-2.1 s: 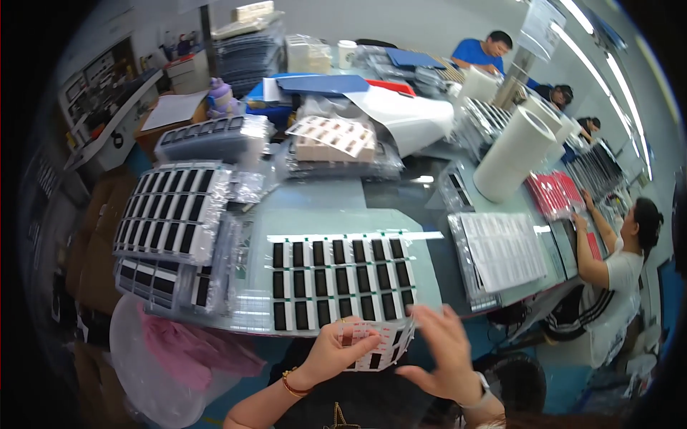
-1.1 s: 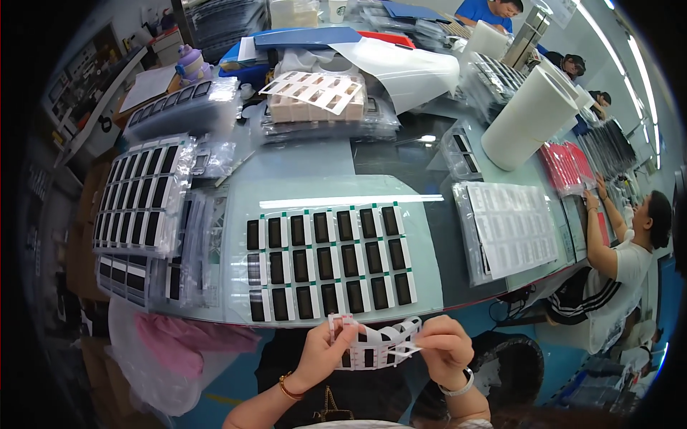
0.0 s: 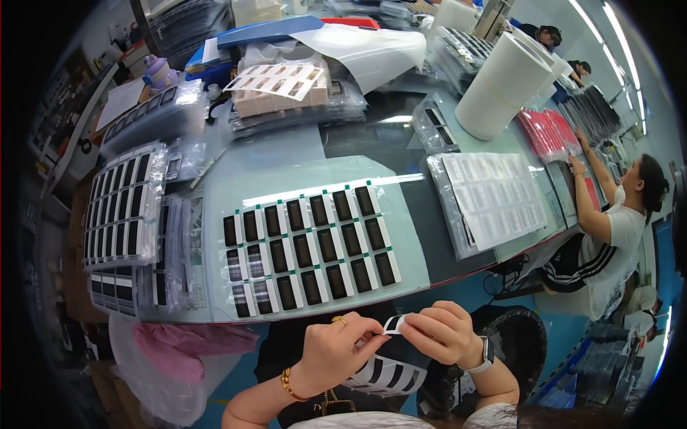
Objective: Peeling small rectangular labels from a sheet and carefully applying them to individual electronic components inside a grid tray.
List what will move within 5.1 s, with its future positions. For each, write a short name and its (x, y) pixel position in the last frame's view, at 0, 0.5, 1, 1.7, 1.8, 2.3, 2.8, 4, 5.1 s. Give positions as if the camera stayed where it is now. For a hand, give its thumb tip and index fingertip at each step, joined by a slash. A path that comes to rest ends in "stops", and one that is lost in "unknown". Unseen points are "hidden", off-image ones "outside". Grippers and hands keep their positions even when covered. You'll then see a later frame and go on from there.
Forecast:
white label backing sheet: (384, 375) (388, 379) (384, 365) (384, 364) (384, 364) (384, 361) (390, 358) (381, 358) (377, 348)
red-and-white rectangular label: (395, 325) (407, 304) (390, 269) stops
left hand: (382, 339)/(377, 332) (374, 332)/(375, 313) (381, 323)/(382, 294) (380, 323)/(383, 296) (379, 323)/(382, 295) (378, 323)/(384, 290) (383, 322)/(389, 289) (383, 318)/(382, 282) (384, 293)/(376, 260)
right hand: (410, 332)/(401, 327) (424, 299)/(422, 296) (399, 259)/(399, 255) (396, 264)/(398, 260) (395, 263)/(397, 260) (395, 263)/(396, 260) (394, 265)/(395, 260) (400, 264)/(396, 254) (393, 273)/(385, 255)

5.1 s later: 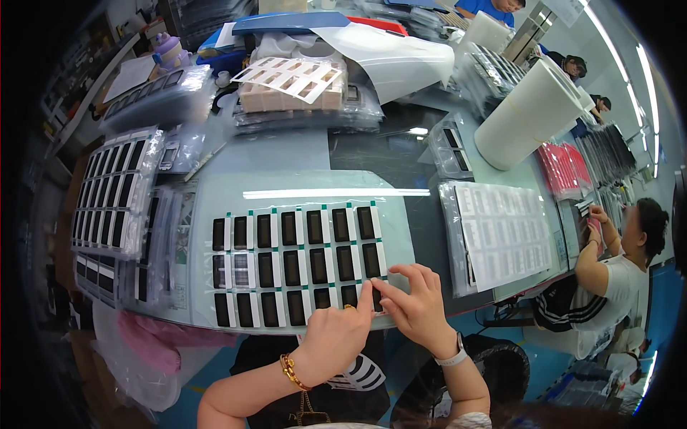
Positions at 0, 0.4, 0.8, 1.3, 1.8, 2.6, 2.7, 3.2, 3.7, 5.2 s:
white label backing sheet: (357, 374) (352, 395) (354, 394) (361, 384) (355, 372) (324, 355) (327, 358) (302, 355) stops
red-and-white rectangular label: hidden hidden hidden hidden hidden (369, 305) (366, 303) (356, 306) stops
left hand: (372, 320)/(369, 285) (356, 347)/(356, 318) (342, 359)/(342, 353) (339, 373)/(338, 368) (337, 374)/(344, 369) (325, 354)/(318, 357) (337, 353)/(324, 357) (350, 349)/(342, 333) (345, 343)/(343, 328) (346, 341)/(355, 318)
right hand: (385, 300)/(379, 281) (384, 309)/(378, 287) (360, 373)/(357, 369) (365, 374)/(368, 373) (360, 358)/(356, 347) (389, 294)/(390, 291) (382, 292)/(383, 289) (369, 296)/(371, 291) stops

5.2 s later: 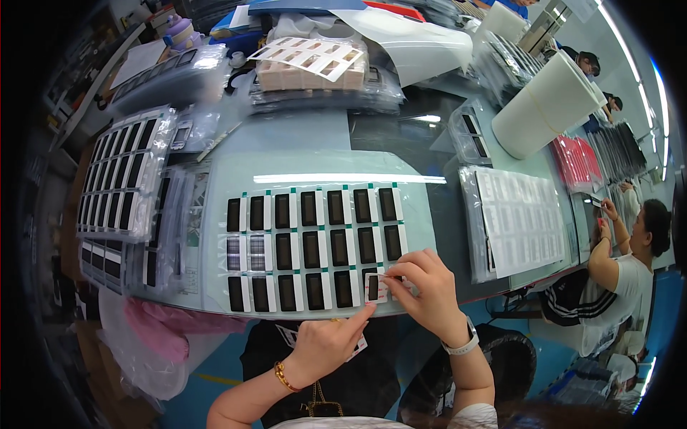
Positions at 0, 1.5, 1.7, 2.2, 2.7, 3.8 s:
white label backing sheet: (320, 338) (300, 332) (352, 364) (345, 349) (347, 382) (337, 358)
left hand: (363, 327)/(373, 303) (366, 315)/(363, 282) (366, 340)/(362, 335) (337, 342)/(335, 337) (345, 350)/(351, 347) (345, 352)/(347, 347)
right hand: (389, 280)/(392, 274) (391, 318)/(385, 295) (383, 349)/(378, 328) (372, 351)/(370, 342) (372, 361)/(363, 363) (370, 348)/(371, 331)

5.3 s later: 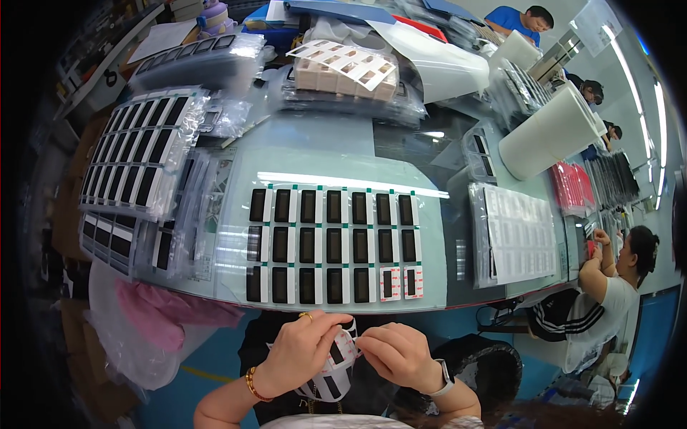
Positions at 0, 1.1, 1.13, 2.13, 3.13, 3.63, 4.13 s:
white label backing sheet: (328, 372) (329, 357) (329, 357) (333, 355) (335, 355) (333, 356) (331, 360)
red-and-white rectangular label: (352, 332) (369, 292) (369, 292) (368, 288) stops
left hand: (334, 327)/(348, 316) (343, 327)/(354, 313) (343, 327)/(354, 312) (342, 326)/(355, 312) (344, 325)/(359, 305) (344, 328)/(364, 303) (354, 328)/(360, 297)
right hand: (363, 348)/(361, 339) (382, 293)/(384, 280) (382, 293)/(383, 280) (378, 288)/(379, 276) (377, 287)/(378, 277) (382, 284)/(382, 274) (381, 280)/(380, 270)

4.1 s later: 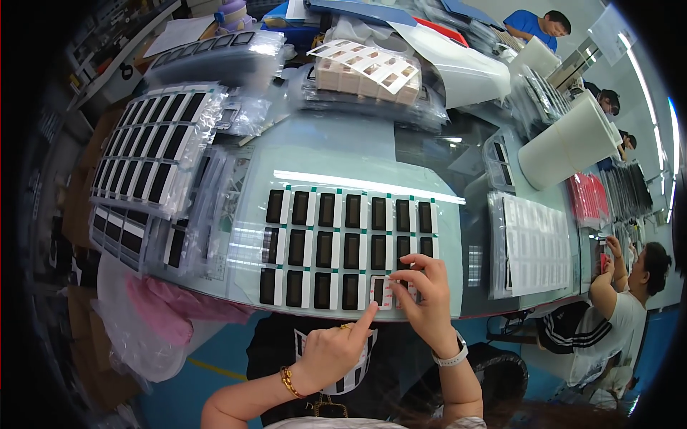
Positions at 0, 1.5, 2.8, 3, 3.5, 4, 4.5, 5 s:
white label backing sheet: (341, 365) (331, 375) (337, 377) (335, 378) (331, 372) (329, 356) (330, 355) (336, 357)
red-and-white rectangular label: hidden hidden (352, 358) (353, 358) (361, 305) (359, 297) stops
left hand: (366, 334)/(374, 303) (359, 345)/(363, 316) (338, 352)/(346, 349) (341, 357)/(345, 345) (342, 350)/(337, 337) (340, 329)/(343, 319) (337, 327)/(344, 315) (341, 322)/(343, 314)
right hand: (396, 287)/(396, 277) (407, 322)/(388, 298) (366, 344)/(361, 337) (364, 348)/(361, 339) (381, 300)/(378, 300) (376, 289)/(373, 287) stops

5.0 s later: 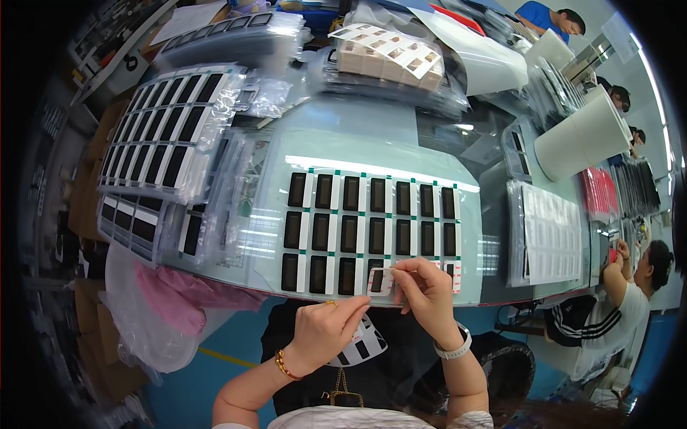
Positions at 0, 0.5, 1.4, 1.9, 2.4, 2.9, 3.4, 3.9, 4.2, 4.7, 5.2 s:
white label backing sheet: (356, 344) (365, 347) (349, 344) (338, 345) (340, 339) (336, 343) (371, 367) (343, 360) (330, 355) (330, 347) (329, 346)
red-and-white rectangular label: hidden hidden hidden hidden hidden hidden (358, 349) (347, 341) (340, 338) (358, 280) (359, 282)
left hand: (363, 309)/(364, 301) (369, 309)/(372, 299) (361, 312)/(370, 291) (367, 297)/(372, 268) (362, 288)/(372, 258) (367, 296)/(367, 269) (358, 341)/(360, 325) (344, 345)/(343, 340) (322, 313)/(326, 317) (339, 314)/(337, 308) (339, 312)/(343, 302)
right hand: (395, 273)/(391, 272) (394, 274)/(390, 271) (394, 273)/(395, 265) (395, 269)/(395, 259) (407, 281)/(383, 259) (413, 301)/(389, 281) (375, 336)/(371, 336) (363, 345)/(360, 338) (355, 342)/(356, 335) (373, 275)/(374, 275) (371, 277)/(371, 276)

